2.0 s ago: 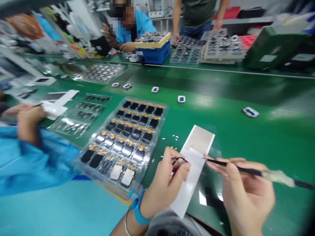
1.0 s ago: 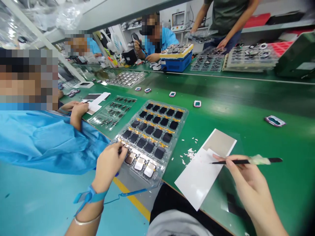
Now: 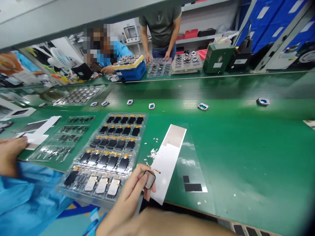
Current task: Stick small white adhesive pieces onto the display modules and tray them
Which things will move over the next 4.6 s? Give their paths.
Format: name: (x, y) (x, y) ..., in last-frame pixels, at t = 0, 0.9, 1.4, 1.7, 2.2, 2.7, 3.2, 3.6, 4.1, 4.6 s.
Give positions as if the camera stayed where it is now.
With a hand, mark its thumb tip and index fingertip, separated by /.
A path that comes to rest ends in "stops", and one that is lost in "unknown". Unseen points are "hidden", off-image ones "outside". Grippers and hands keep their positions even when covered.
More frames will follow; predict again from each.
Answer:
black tweezers with taped grip: hidden (169, 180) (178, 154) (181, 148) (180, 150) (178, 152) (184, 136) (182, 134) (182, 133) (205, 136)
white adhesive backing sheet: (167, 163) (167, 163) (167, 163) (167, 163) (167, 163) (167, 163) (169, 160) (171, 158) stops
display module with orange flex cable: (149, 179) (159, 164) (154, 158) (156, 159) (159, 159) (159, 159) (163, 156) (166, 154) (167, 154) (167, 149)
left hand: (148, 173)/(153, 174) (166, 162)/(168, 168) (158, 157)/(160, 160) (160, 156)/(160, 158) (161, 158)/(163, 160) (162, 158)/(162, 159) (169, 159)/(173, 154) (170, 158)/(174, 153) (171, 158)/(175, 153) (172, 149)/(173, 151)

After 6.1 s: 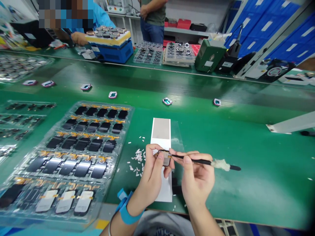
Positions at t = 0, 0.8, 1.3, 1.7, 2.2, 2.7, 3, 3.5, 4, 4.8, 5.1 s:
black tweezers with taped grip: (204, 162) (199, 162) (195, 163) (200, 162) (169, 180) (172, 177) (162, 176) (163, 174) (166, 171) (163, 174) (173, 159)
display module with orange flex cable: (164, 158) (69, 184) (28, 197) stops
display module with orange flex cable: (10, 195) (10, 195) (3, 197) outside (154, 160) (148, 153) (151, 156) (153, 157) (151, 158) (150, 160) (145, 154)
left hand: (162, 151)/(164, 153) (72, 179)/(79, 180) (12, 194)/(21, 183) (11, 188)/(10, 193) (158, 157)/(162, 156) (154, 150)/(157, 151) (158, 153)/(160, 154) (160, 155)/(162, 157) (158, 154)/(162, 154) (159, 156)/(162, 157) (149, 150)/(152, 151)
right hand: (186, 155)/(190, 158) (183, 158)/(190, 158) (177, 158)/(184, 158) (182, 158)/(188, 156) (166, 156)/(161, 154) (169, 155)/(163, 152) (167, 155)/(158, 151) (166, 152)/(160, 154) (164, 153)/(158, 153) (163, 154)/(158, 153) (168, 154)/(161, 155)

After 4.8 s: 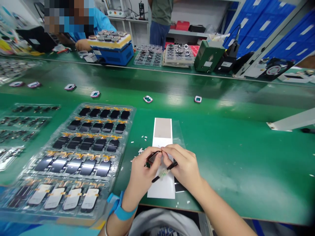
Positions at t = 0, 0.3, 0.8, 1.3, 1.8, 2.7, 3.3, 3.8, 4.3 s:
black tweezers with taped grip: (165, 171) (175, 157) (182, 147) (183, 152) (182, 153) (197, 131) (188, 131) (189, 132) (210, 136)
display module with orange flex cable: (153, 158) (147, 152) (157, 159) (157, 156) (157, 156) (161, 152) (167, 150) (171, 153) (169, 154)
small adhesive piece: hidden hidden hidden hidden hidden hidden hidden (171, 139) (177, 137)
left hand: (161, 154)/(164, 155) (152, 149)/(154, 149) (161, 154)/(159, 156) (160, 156)/(159, 157) (160, 156)/(159, 157) (164, 153)/(165, 153) (169, 151)/(173, 147) (168, 150)/(171, 152) (168, 145)/(164, 147)
right hand: (165, 152)/(160, 151) (170, 152)/(163, 153) (163, 149)/(165, 155) (161, 153)/(163, 159) (163, 153)/(162, 158) (188, 128)/(182, 136) (176, 131)/(179, 131) (178, 131)/(182, 131) (196, 134)/(200, 133)

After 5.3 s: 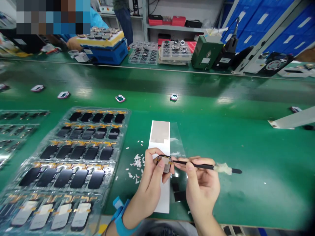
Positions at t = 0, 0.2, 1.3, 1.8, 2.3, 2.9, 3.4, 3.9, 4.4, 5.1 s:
black tweezers with taped grip: (206, 167) (206, 166) (207, 165) hidden hidden (167, 190) (166, 181) (178, 160) (165, 179) (178, 152)
display module with orange flex cable: (164, 165) (164, 164) (145, 185) (0, 211) (1, 212) stops
display module with orange flex cable: (30, 177) (30, 177) (30, 177) (30, 177) (20, 180) (154, 163) (156, 162) (153, 160) (156, 162) (156, 163)
left hand: (161, 157)/(164, 157) (161, 157)/(164, 158) (145, 178)/(146, 179) (5, 195)/(10, 195) (34, 172)/(32, 175) (160, 160)/(162, 161) (163, 158)/(165, 160) (160, 156)/(161, 159) (163, 159)/(165, 160) (160, 158)/(157, 160)
right hand: (188, 161)/(192, 161) (188, 162)/(192, 162) (193, 161)/(200, 159) unknown

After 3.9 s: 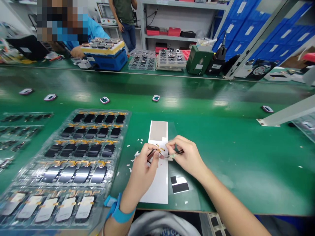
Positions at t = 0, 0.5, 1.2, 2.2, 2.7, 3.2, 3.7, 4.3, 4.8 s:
black tweezers with taped grip: (175, 154) (164, 171) (175, 147) (182, 150) (188, 131) (180, 133) (182, 133) (199, 159) (199, 159)
white adhesive backing sheet: (157, 161) (157, 161) (157, 161) (157, 161) (157, 161) (168, 162) (168, 163) (166, 164) (166, 164)
display module with orange flex cable: (153, 155) (155, 156) (156, 156) (158, 159) (157, 151) (160, 152) (161, 152) (158, 153) (158, 153)
small adhesive piece: hidden hidden hidden hidden hidden hidden (163, 141) (162, 151) (163, 151)
left hand: (158, 151)/(160, 153) (161, 154)/(163, 154) (158, 152)/(156, 154) (160, 156)/(160, 158) (158, 152)/(160, 152) (163, 156)/(166, 148) (164, 154)/(168, 149) (156, 146)/(159, 148) (158, 149)/(161, 150)
right hand: (168, 146)/(167, 150) (165, 151)/(160, 152) (165, 151)/(169, 152) (162, 155)/(164, 159) (179, 130)/(173, 138) (168, 134)/(169, 136) (174, 131)/(175, 132) (178, 152)/(183, 154) (180, 153)/(185, 155)

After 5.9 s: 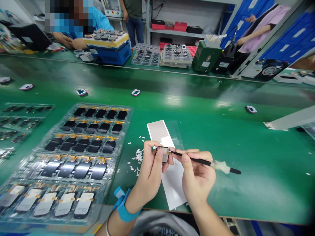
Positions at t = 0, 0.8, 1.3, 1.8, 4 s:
black tweezers with taped grip: (205, 162) (205, 155) (204, 153) (171, 189) hidden
display module with orange flex cable: (163, 155) (18, 168) (24, 169) (30, 169) (30, 169)
display module with orange flex cable: (50, 168) (50, 168) (44, 168) (150, 166) (159, 156)
left hand: (162, 149)/(164, 151) (28, 158)/(29, 163) (53, 164)/(49, 167) (154, 160)/(157, 161) (166, 160)/(166, 149)
right hand: (184, 154)/(189, 156) (186, 152)/(198, 152) (185, 151)/(194, 151) (165, 160)/(160, 158) unknown

